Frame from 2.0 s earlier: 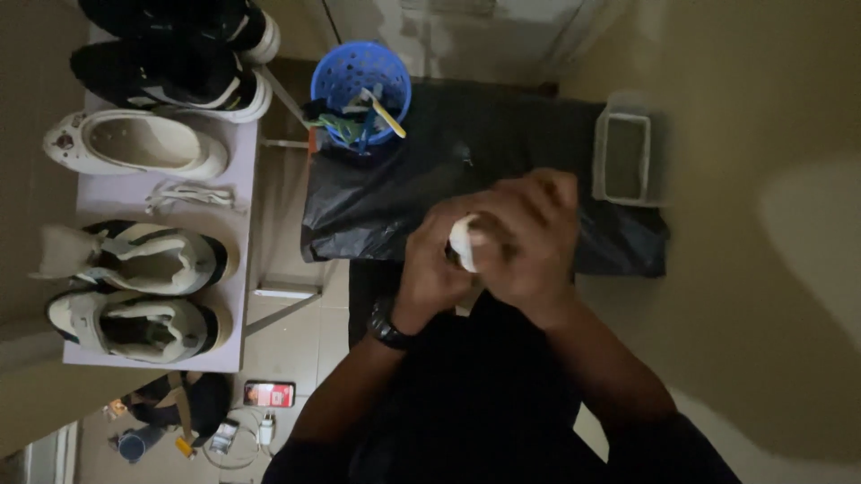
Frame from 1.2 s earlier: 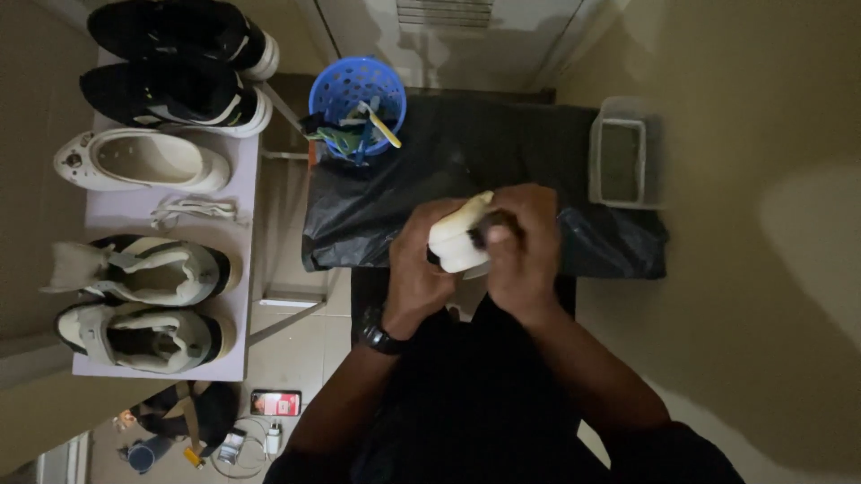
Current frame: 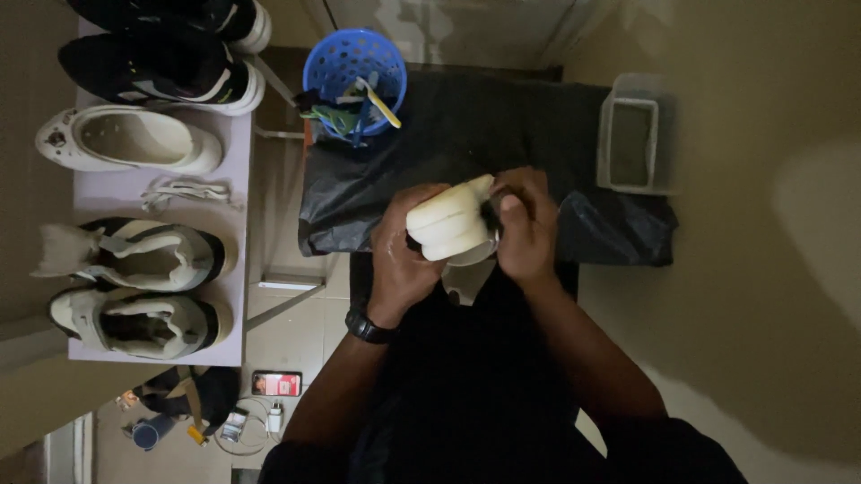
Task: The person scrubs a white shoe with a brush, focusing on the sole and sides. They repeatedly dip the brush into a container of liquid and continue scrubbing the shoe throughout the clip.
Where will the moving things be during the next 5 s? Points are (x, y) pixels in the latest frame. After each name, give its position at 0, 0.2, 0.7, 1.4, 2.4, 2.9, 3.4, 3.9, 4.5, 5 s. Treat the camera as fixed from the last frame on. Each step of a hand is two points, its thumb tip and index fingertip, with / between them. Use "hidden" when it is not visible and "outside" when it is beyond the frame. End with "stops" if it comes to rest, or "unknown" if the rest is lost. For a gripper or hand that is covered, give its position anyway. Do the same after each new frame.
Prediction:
white clog shoe: (452, 223) (449, 216) (430, 223) (408, 233) (413, 232) (409, 244) (409, 239) (422, 232) (464, 191) (458, 227)
dark scrubbing brush: (494, 212) (477, 246) (468, 236) (446, 234) (482, 191) (447, 211) (453, 213) (464, 194) (435, 254) (495, 183)
left hand: (464, 234)/(435, 187) (465, 233)/(439, 186) (438, 240)/(407, 191) (402, 246)/(377, 212) (387, 250)/(359, 217) (410, 249)/(394, 217) (403, 248)/(387, 213) (419, 245)/(392, 211) (461, 228)/(443, 201) (454, 241)/(440, 193)
right hand: (509, 192)/(490, 193) (468, 252)/(462, 227) (466, 241)/(454, 220) (442, 237)/(433, 231) (491, 158)/(479, 166) (434, 211)/(428, 205) (443, 216)/(438, 193) (469, 190)/(460, 181) (411, 273)/(416, 226) (505, 162)/(497, 156)

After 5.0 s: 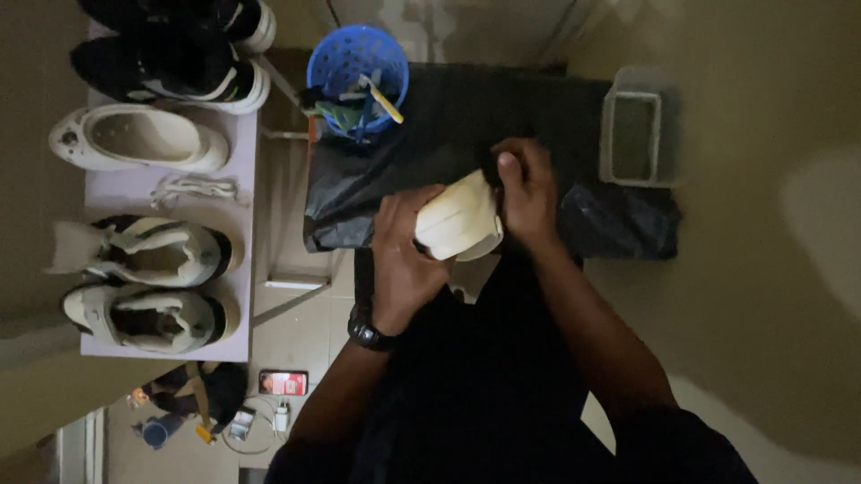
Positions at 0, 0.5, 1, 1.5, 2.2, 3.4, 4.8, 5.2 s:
white clog shoe: (459, 218) (448, 204) (447, 215) (439, 223) (471, 180) (470, 178) (465, 189) (427, 222)
dark scrubbing brush: (496, 175) (472, 214) (485, 194) (489, 173) (427, 246) (436, 232) (413, 251) (476, 189)
left hand: (455, 232)/(441, 183) (476, 220)/(461, 176) (456, 222)/(440, 176) (432, 233)/(407, 192) (463, 220)/(445, 194) (433, 253)/(434, 188) (451, 227)/(427, 188) (422, 229)/(398, 188)
right hand: (507, 154)/(498, 148) (445, 231)/(454, 187) (488, 191)/(468, 172) (494, 149)/(484, 149) (423, 200)/(440, 188) (397, 252)/(409, 201) (391, 221)/(418, 201) (463, 185)/(464, 158)

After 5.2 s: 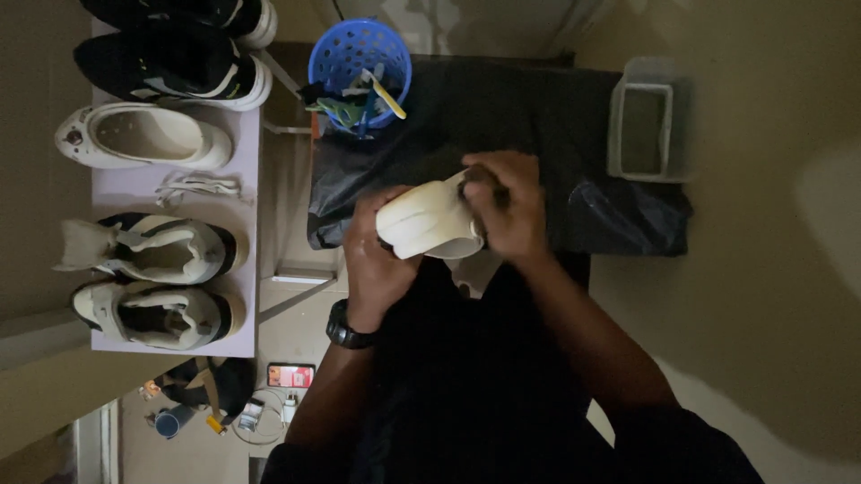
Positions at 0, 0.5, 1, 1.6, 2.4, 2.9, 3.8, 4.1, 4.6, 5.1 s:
white clog shoe: (430, 219) (441, 219) (482, 185) (466, 206) (501, 212) (487, 191) (440, 202) (466, 179) (436, 206) (441, 208)
dark scrubbing brush: (480, 186) (486, 181) (436, 244) (512, 170) (489, 201) (533, 171) (471, 193) (420, 224) (498, 158) (485, 174)
left hand: (425, 227)/(400, 186) (440, 228)/(416, 189) (508, 169)/(492, 159) (475, 216)/(443, 176) (524, 182)/(507, 141) (497, 208)/(479, 150) (458, 209)/(434, 164) (455, 200)/(446, 165) (430, 214)/(401, 168) (438, 214)/(414, 173)
right hand: (466, 182)/(467, 154) (481, 174)/(477, 151) (493, 193)/(513, 185) (522, 159)/(513, 137) (461, 203)/(484, 152) (535, 186)/(548, 131) (478, 207)/(483, 157) (412, 225)/(398, 209) (498, 166)/(511, 134) (486, 187)/(495, 147)

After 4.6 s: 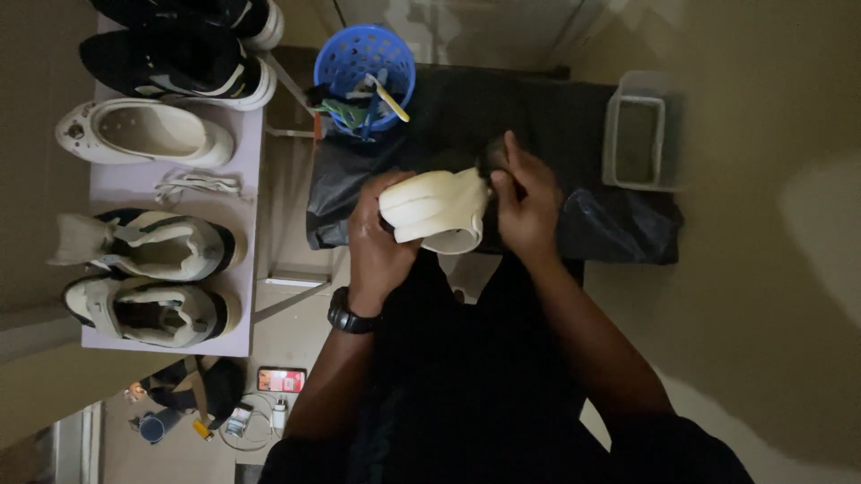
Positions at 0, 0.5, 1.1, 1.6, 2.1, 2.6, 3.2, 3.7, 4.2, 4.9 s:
white clog shoe: (435, 208) (440, 210) (442, 218) (452, 216) (467, 220) (470, 228) (478, 217) (498, 216) (497, 230) (490, 220)
dark scrubbing brush: (495, 164) (483, 178) (476, 177) (504, 169) (512, 222) (514, 237) (488, 253) (501, 283) (537, 227) (516, 270)
left hand: (429, 216)/(401, 171) (437, 217)/(414, 176) (447, 224)/(428, 184) (440, 219)/(418, 174) (482, 246)/(454, 169) (502, 281)/(479, 189) (496, 242)/(504, 192) (514, 232)/(514, 187) (529, 250)/(511, 190) (512, 235)/(502, 188)
right hand: (495, 172)/(508, 141) (484, 191)/(493, 152) (481, 188)/(490, 145) (502, 174)/(508, 141) (503, 232)/(522, 195) (516, 248)/(533, 213) (508, 270)/(490, 238) (468, 300)/(494, 260) (538, 223)/(532, 208) (488, 284)/(504, 251)

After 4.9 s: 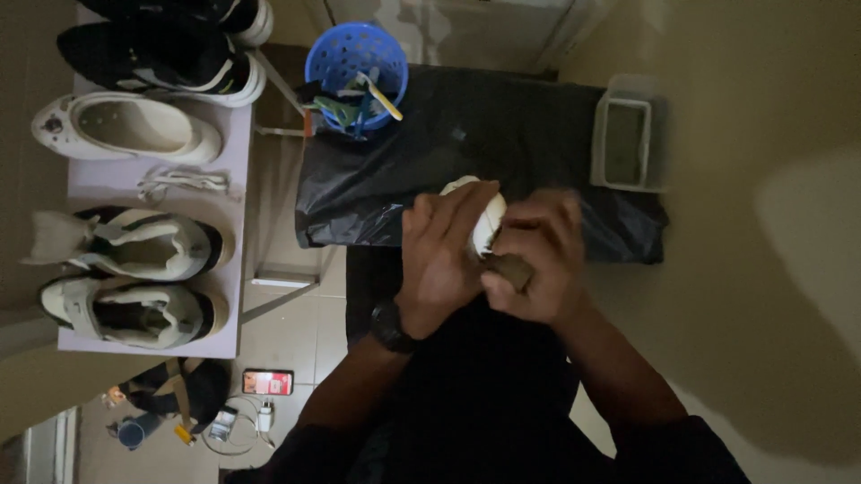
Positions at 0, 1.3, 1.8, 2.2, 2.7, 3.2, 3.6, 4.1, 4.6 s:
white clog shoe: (483, 218) (482, 228) (476, 220) (481, 232) (476, 233) (478, 231) (476, 240) (467, 216) (460, 213)
dark scrubbing brush: (509, 268) (523, 195) (491, 280) (540, 203) (507, 246) (505, 313) (502, 233) (500, 296) (523, 212)
left hand: (505, 233)/(495, 185) (522, 252)/(490, 184) (503, 243)/(489, 190) (525, 262)/(489, 193) (515, 250)/(491, 197) (513, 254)/(487, 193) (514, 258)/(488, 200) (495, 245)/(467, 164) (498, 245)/(462, 163)
right hand: (481, 281)/(496, 249) (522, 200)/(519, 182) (466, 292)/(481, 259) (533, 208)/(526, 186) (486, 259)/(492, 231) (487, 333)/(486, 288) (488, 237)/(490, 215) (489, 325)/(496, 278) (521, 221)/(520, 197)

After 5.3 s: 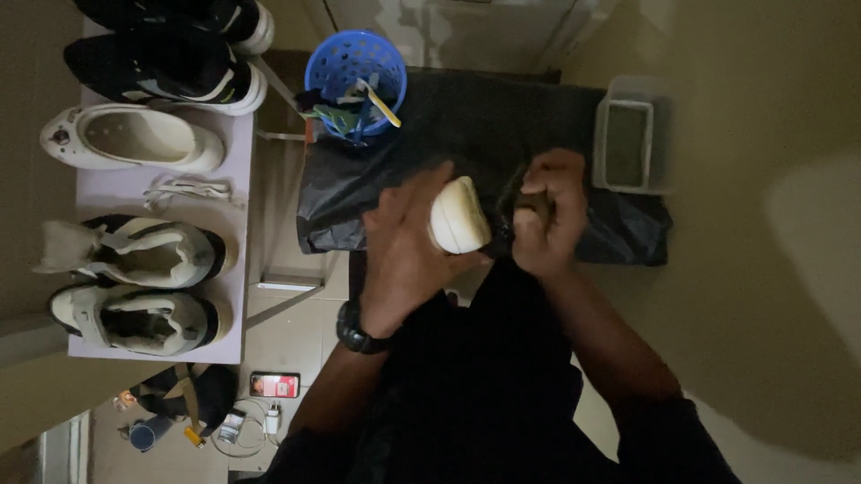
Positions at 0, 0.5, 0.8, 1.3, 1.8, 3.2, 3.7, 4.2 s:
white clog shoe: (459, 216) (433, 210) (433, 218) (428, 216) (431, 218) (450, 205) (435, 204) (471, 178)
dark scrubbing brush: (522, 204) (474, 239) (494, 226) (475, 232) (499, 221) (644, 138) (627, 130) (625, 132)
left hand: (490, 260)/(450, 167) (451, 248)/(414, 168) (444, 256)/(404, 175) (439, 256)/(402, 177) (439, 259)/(404, 175) (419, 252)/(386, 197) (416, 253)/(394, 185) (464, 220)/(428, 171)
right hand: (527, 216)/(526, 194) (465, 245)/(469, 226) (500, 225)/(492, 214) (475, 231)/(478, 215) (513, 223)/(501, 207) (631, 149)/(657, 134) (621, 149)/(639, 133) (618, 144)/(639, 133)

